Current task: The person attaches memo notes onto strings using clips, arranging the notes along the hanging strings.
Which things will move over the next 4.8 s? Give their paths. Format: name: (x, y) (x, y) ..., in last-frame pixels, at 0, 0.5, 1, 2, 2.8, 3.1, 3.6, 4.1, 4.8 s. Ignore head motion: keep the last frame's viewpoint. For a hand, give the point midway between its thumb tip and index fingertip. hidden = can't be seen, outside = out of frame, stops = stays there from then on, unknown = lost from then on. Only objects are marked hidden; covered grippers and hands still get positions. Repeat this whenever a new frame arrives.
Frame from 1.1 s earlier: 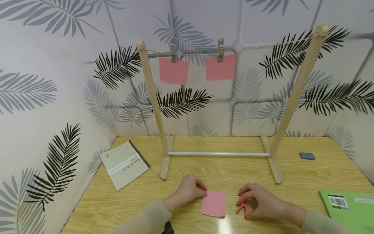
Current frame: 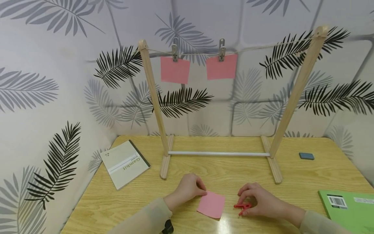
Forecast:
pink memo note: (212, 205) (212, 205) (214, 206) (223, 192) (233, 166) (238, 158) (244, 145) (246, 135) (255, 112)
red plastic clothespin: (242, 207) (242, 203) (248, 194) (261, 176) (271, 146) (277, 136) (283, 121) (286, 108) (288, 71)
left hand: (206, 187) (206, 187) (209, 186) (217, 173) (223, 152) (227, 144) (231, 132) (233, 123) (241, 102)
right hand: (236, 202) (237, 196) (242, 189) (255, 170) (267, 141) (272, 131) (280, 117) (283, 103) (285, 68)

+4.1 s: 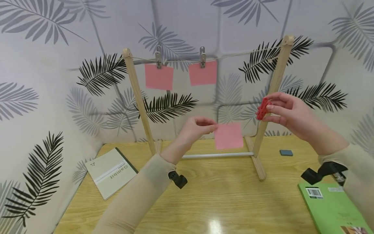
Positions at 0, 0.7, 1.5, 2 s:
pink memo note: (228, 136) (235, 114) (240, 94) (241, 86)
red plastic clothespin: (262, 109) (261, 75) (256, 44) (253, 39)
left hand: (216, 125) (223, 105) (228, 83) (230, 75)
right hand: (260, 105) (259, 73) (254, 44) (252, 39)

